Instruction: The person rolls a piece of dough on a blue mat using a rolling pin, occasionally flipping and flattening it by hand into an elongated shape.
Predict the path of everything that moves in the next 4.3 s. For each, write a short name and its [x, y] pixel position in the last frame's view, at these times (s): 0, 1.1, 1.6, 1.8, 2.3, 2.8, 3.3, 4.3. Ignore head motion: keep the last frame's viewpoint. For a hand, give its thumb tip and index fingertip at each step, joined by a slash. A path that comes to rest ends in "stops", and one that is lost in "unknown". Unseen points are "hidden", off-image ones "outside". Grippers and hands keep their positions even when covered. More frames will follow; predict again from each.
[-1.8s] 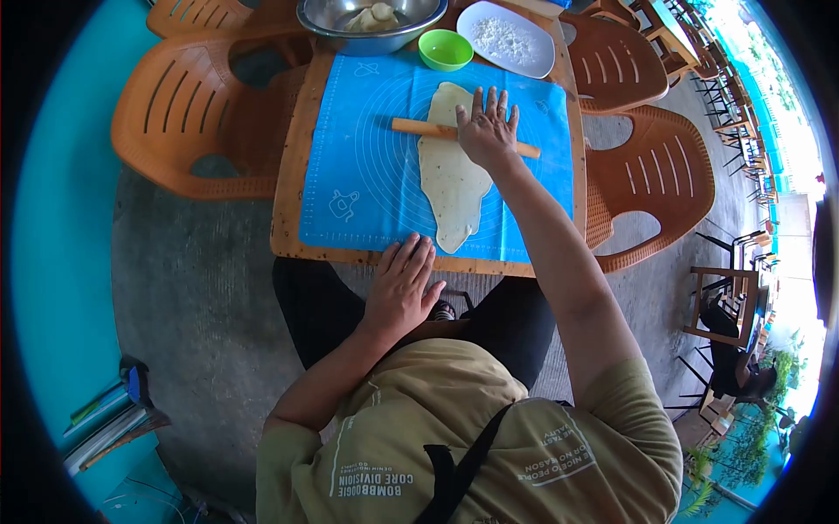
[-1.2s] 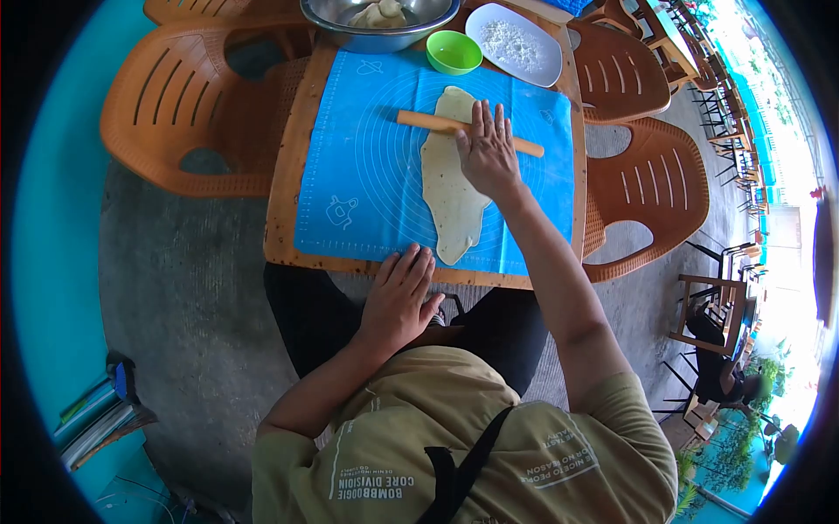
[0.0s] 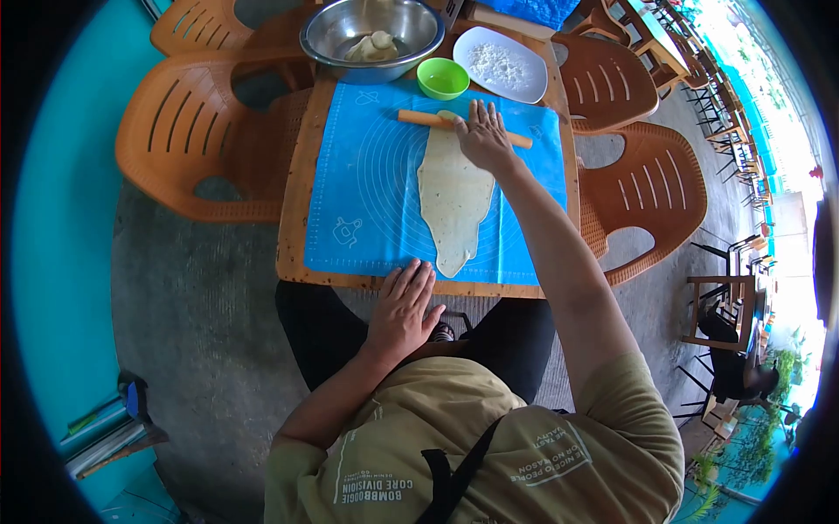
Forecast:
wooden rolling pin: [465, 127] [464, 114] [465, 116] [470, 111] [469, 217] [468, 232] [469, 248] [463, 278]
left hand: [441, 304]/[432, 269] [441, 304]/[431, 269] [442, 305]/[432, 269] [442, 305]/[432, 269] [436, 283]/[430, 251] [428, 255]/[422, 221] [433, 266]/[429, 226] [420, 284]/[427, 260]
right hand: [457, 119]/[476, 98] [474, 118]/[476, 97] [483, 119]/[479, 106] [488, 119]/[488, 108] [491, 223]/[488, 206] [491, 255]/[491, 220] [487, 263]/[495, 226] [507, 288]/[501, 267]

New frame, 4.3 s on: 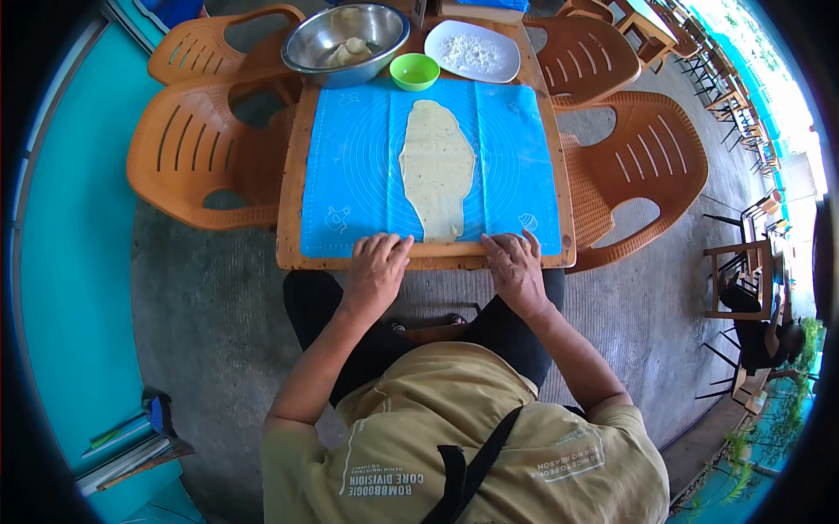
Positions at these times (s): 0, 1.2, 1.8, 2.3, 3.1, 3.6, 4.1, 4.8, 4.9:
wooden rolling pin: [448, 249] [356, 161] stops
left hand: [407, 258]/[410, 234] [350, 200]/[336, 197] [355, 202]/[335, 192] [358, 210]/[342, 198] [421, 250]/[418, 240] [423, 254]/[421, 246] [424, 264]/[425, 255] stops
right hand: [495, 256]/[484, 234] [485, 225]/[482, 203] [479, 227]/[478, 210] [457, 248]/[455, 238] [448, 248]/[446, 242] [447, 252]/[444, 246] [445, 248]/[440, 239] [440, 225]/[443, 222] [440, 221]/[443, 217]

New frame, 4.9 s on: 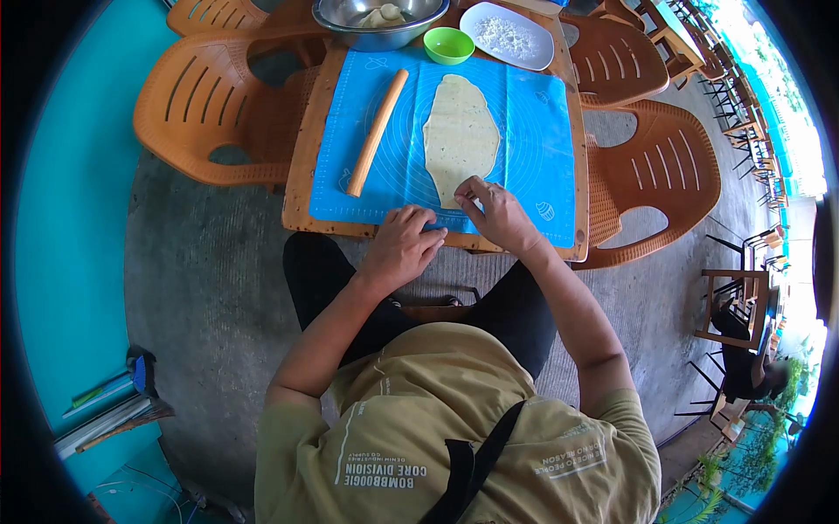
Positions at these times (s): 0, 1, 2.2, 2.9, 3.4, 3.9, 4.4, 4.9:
wooden rolling pin: [376, 131] [376, 131] [376, 131] [379, 123] [442, 170] [451, 182] [454, 187] [459, 191]
flattened dough sheet: [460, 140] [454, 135] [464, 135] [475, 132] stops
left hand: [439, 240]/[443, 230] [440, 239]/[442, 229] [444, 220]/[443, 198] [369, 154]/[356, 141] [405, 187]/[407, 165] [419, 189]/[429, 167] [427, 194]/[427, 159] [415, 190]/[427, 171]
right hand: [460, 196]/[464, 193] [454, 155]/[456, 152] [480, 201]/[481, 190] [497, 194]/[499, 179] [508, 182]/[516, 154] [499, 190]/[498, 168] [504, 206]/[498, 182] [504, 206]/[500, 183]

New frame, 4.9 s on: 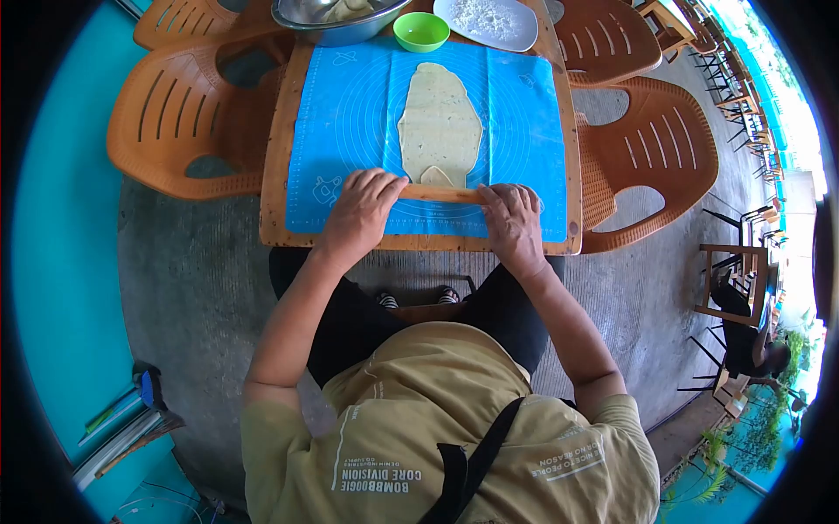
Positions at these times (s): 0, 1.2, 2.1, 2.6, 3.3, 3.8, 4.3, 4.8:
wooden rolling pin: [439, 194] [454, 187] [468, 168] [449, 188] [463, 169] [455, 161] [441, 176] [433, 184]
left hand: [392, 196]/[403, 174] [439, 159]/[431, 124] [465, 126]/[454, 98] [433, 148]/[428, 115] [465, 111]/[456, 75] [442, 112]/[430, 86] [432, 120]/[424, 88] [420, 141]/[419, 110]
right hand: [490, 206]/[484, 182] [500, 210]/[498, 172] [498, 201]/[503, 178] [478, 221]/[488, 186] [491, 180]/[511, 150] [493, 192]/[496, 168] [476, 205]/[477, 182] [454, 227]/[466, 184]

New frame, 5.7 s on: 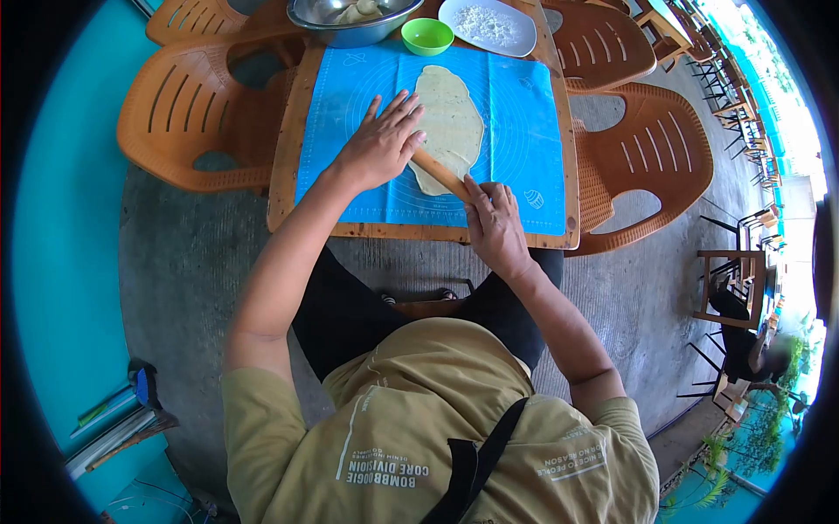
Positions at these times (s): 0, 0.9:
wooden rolling pin: [437, 170] [417, 173]
left hand: [421, 133]/[419, 102] [392, 161]/[396, 133]
right hand: [471, 204]/[467, 173] [450, 223]/[449, 183]

